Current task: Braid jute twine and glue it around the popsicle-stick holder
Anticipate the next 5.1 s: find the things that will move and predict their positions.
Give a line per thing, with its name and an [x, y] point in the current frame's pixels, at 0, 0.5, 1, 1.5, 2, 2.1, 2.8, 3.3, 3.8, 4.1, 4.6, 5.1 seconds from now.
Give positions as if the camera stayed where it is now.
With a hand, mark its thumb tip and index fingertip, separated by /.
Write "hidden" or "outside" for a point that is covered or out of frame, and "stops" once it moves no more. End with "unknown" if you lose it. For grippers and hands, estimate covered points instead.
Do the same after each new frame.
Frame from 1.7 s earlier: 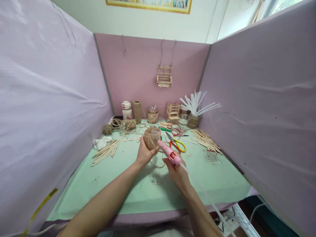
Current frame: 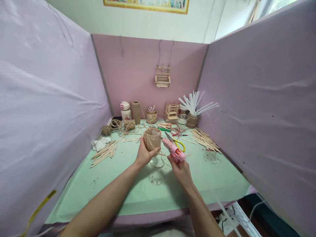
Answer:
popsicle-stick holder: [153, 139] [152, 140] [152, 139] [153, 140] [154, 140] [154, 141] [157, 144] [158, 145] [155, 143] [155, 144] [156, 145] [158, 146]
pink hot glue gun: [174, 151] [207, 152] [199, 151] stops
braided jute twine: [156, 151] [158, 152] [158, 151] [158, 149] [160, 143] [161, 143] [165, 141] [166, 141] [164, 141] [161, 140] stops
left hand: [160, 148]/[149, 135] [159, 147]/[148, 135] [159, 146]/[148, 135] [161, 149]/[149, 135] [160, 149]/[149, 135] [160, 149]/[150, 135] [161, 151]/[153, 138] [163, 152]/[156, 140] [160, 151]/[151, 137] [159, 152]/[152, 136] [160, 153]/[153, 137] [160, 153]/[155, 137]
right hand: [170, 155]/[169, 150] [199, 147]/[202, 149] [198, 149]/[199, 150] [157, 149]/[160, 149] [162, 144]/[161, 145] [163, 143]/[163, 146] [167, 140]/[166, 143] [166, 140]/[167, 144] [167, 138]/[169, 136] [163, 140]/[161, 139] [162, 142]/[161, 144] [160, 143]/[160, 145]

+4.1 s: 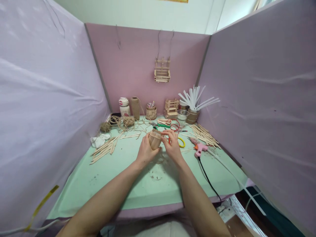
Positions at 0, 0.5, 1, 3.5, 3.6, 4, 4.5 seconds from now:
right hand: [163, 136]/[161, 135] [162, 138]/[161, 140] [160, 139]/[160, 141] [161, 141]/[161, 138] [162, 141]/[162, 137] [163, 141]/[162, 136] [166, 138]/[168, 138]

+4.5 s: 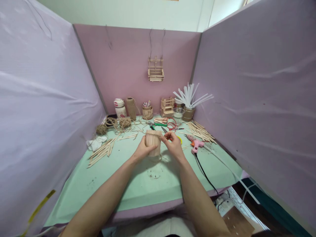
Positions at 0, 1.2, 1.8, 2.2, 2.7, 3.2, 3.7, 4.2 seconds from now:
popsicle-stick holder: [153, 143] [154, 147] [153, 146] [153, 146] [153, 149] [151, 150] [151, 150] [156, 148]
left hand: [157, 144]/[152, 136] [157, 146]/[154, 137] [156, 146]/[153, 137] [155, 146]/[155, 138] [152, 146]/[157, 141] [147, 138]/[157, 141] [147, 138]/[159, 141] [157, 148]/[157, 138]
right hand: [162, 137]/[165, 137] [159, 139]/[162, 142] [161, 137]/[162, 140] [160, 138]/[163, 136] [158, 139]/[155, 135] [156, 139]/[157, 134] [153, 143]/[157, 132] [160, 137]/[162, 131]

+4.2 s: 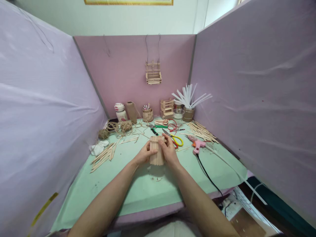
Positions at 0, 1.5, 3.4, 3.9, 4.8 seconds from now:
popsicle-stick holder: [157, 151] [149, 140] [153, 143] [153, 143] [151, 142]
pink hot glue gun: [197, 144] [194, 139] [173, 144] [171, 146] [173, 149]
braided jute twine: [160, 140] [159, 151] [152, 136] stops
left hand: [157, 150]/[157, 140] [154, 144]/[144, 134] [155, 146]/[151, 136] [155, 147]/[146, 135] [153, 148]/[143, 136]
right hand: [160, 139]/[162, 133] [196, 144]/[199, 145] [170, 149]/[173, 155] [168, 152]/[169, 155] [171, 154]/[171, 158]

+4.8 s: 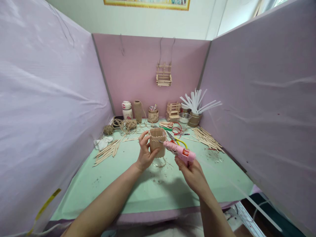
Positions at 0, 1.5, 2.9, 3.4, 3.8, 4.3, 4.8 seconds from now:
pink hot glue gun: [180, 152] [181, 151] [183, 150] [183, 150] [183, 149] [197, 145] [203, 153]
left hand: [159, 150]/[150, 136] [159, 149]/[150, 135] [159, 148]/[149, 135] [159, 148]/[148, 134] [159, 147]/[148, 134] [157, 144]/[145, 131] [153, 139]/[143, 131]
right hand: [177, 158]/[177, 162] [177, 157]/[175, 155] [179, 155]/[178, 151] [179, 154]/[178, 150] [179, 154]/[178, 150] [192, 147]/[191, 154] [201, 154]/[203, 158]

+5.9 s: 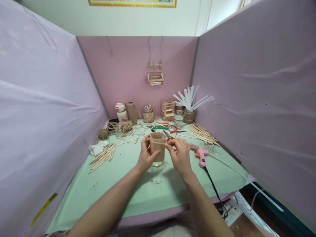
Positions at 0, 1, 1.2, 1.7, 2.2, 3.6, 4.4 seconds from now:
braided jute twine: [164, 143] [166, 143] [165, 143] [161, 147] [160, 150] [158, 152] [159, 154]
left hand: [160, 150]/[150, 135] [161, 152]/[152, 135] [160, 151]/[153, 136] [159, 148]/[152, 136] [161, 154]/[151, 136] [163, 158]/[152, 137] [162, 158]/[157, 141]
right hand: [166, 144]/[168, 146] [168, 142]/[171, 143] [167, 143]/[170, 137] [162, 147]/[166, 141] [164, 152]/[161, 139] [162, 152]/[155, 142] [162, 152]/[156, 142]

